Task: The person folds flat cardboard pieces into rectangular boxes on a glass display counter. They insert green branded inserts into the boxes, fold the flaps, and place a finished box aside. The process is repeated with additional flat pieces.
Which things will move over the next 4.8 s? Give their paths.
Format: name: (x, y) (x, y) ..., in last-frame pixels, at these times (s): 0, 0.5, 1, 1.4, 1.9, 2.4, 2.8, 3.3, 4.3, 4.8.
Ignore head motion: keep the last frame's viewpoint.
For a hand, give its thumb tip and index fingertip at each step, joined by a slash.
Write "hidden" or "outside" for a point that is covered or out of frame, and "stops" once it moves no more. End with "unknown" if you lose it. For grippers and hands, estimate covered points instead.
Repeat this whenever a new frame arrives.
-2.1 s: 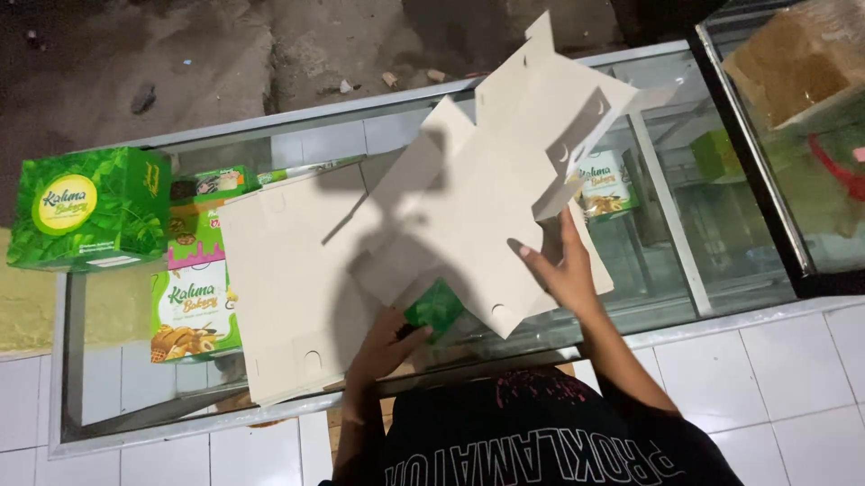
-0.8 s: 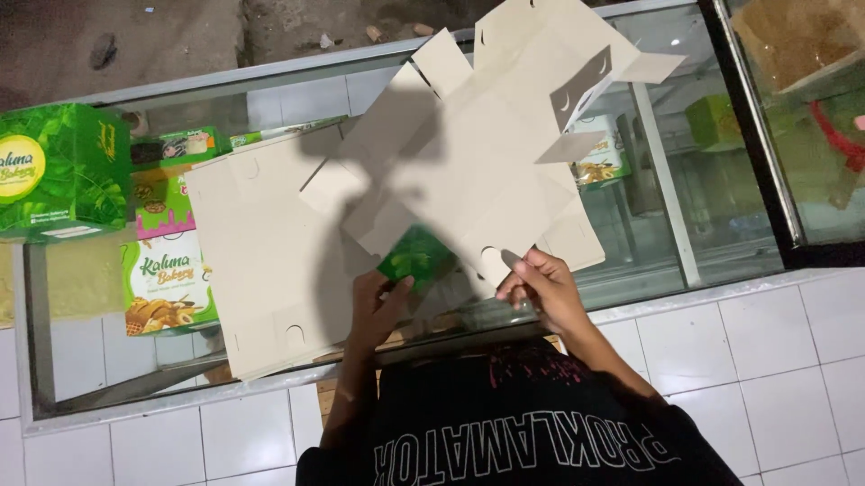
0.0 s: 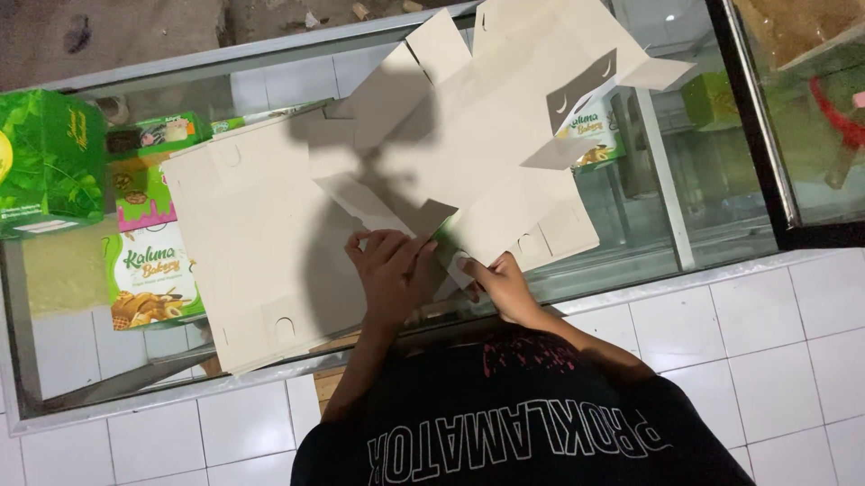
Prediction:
left hand: (431, 247)/(427, 238) (445, 246)/(439, 241) (435, 267)/(444, 241) (439, 260)/(441, 245) (451, 275)/(445, 245) (461, 283)/(448, 237) (464, 273)/(454, 235) (460, 272)/(457, 244) (464, 273)/(463, 247) (475, 296)/(475, 267)
right hand: (464, 263)/(461, 267) (469, 264)/(474, 280) (462, 256)/(455, 258) (459, 256)/(453, 261) (461, 257)/(452, 255) (474, 257)/(465, 250) (480, 263)/(471, 259) (480, 257)/(471, 260) (509, 215)/(513, 193) (510, 206)/(550, 138)

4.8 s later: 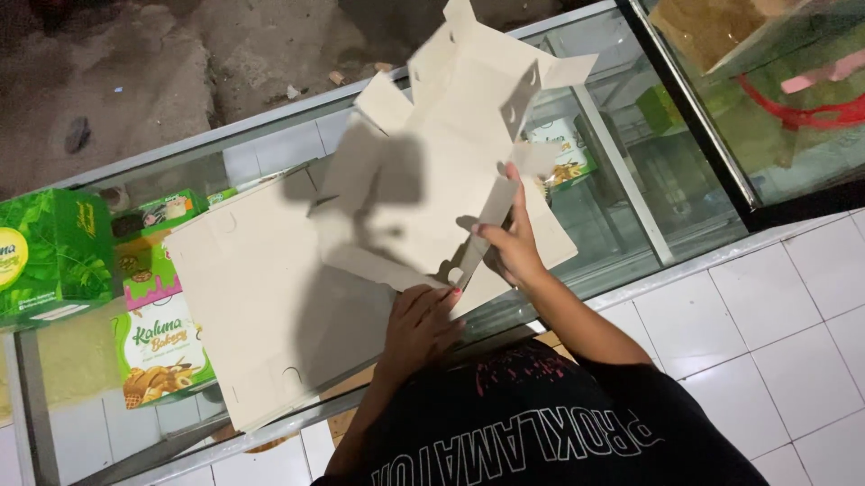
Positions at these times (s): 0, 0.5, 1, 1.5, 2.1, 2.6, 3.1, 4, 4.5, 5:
green and cream cardboard box blank: (443, 169) (359, 235) (346, 218) (352, 201) (334, 223) (350, 273) (345, 280) (341, 277) (341, 279) (349, 284)
left hand: (462, 321)/(456, 294) (414, 389)/(381, 364) (404, 338)/(408, 316) (430, 292)/(427, 283) (429, 296)/(429, 287) (411, 278)/(405, 263) (424, 265)/(421, 256) (447, 277)/(446, 268) (443, 290)/(429, 262) (467, 304)/(453, 259)
right hand: (480, 232)/(508, 165) (476, 247)/(430, 183) (480, 199)/(474, 175) (482, 279)/(478, 234) (444, 297)/(439, 274) (501, 276)/(493, 266) (498, 255)/(503, 249) (448, 263)/(461, 263) (453, 279)/(457, 260) (456, 276)/(458, 261)

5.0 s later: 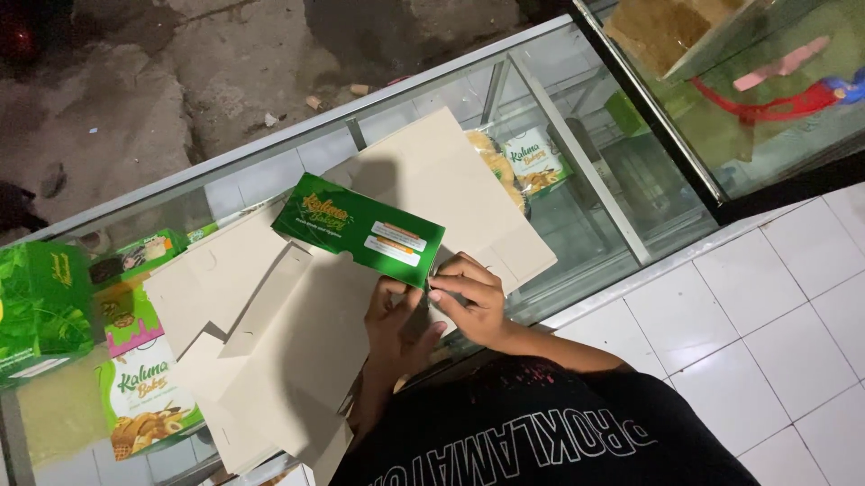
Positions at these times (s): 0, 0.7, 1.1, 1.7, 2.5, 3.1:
green and cream cardboard box blank: (322, 313) (326, 297) (328, 277) (338, 263) (346, 248) (355, 253)
left hand: (443, 321)/(425, 278) (436, 290)/(401, 245) (391, 321)/(383, 294) (403, 304)/(406, 272) (410, 306)/(384, 258) (378, 332)/(356, 275)
right hand: (430, 294)/(430, 279) (422, 281)/(411, 264) (424, 279)/(408, 246) (415, 308)/(430, 244) (399, 296)/(411, 222) (435, 306)/(420, 232)

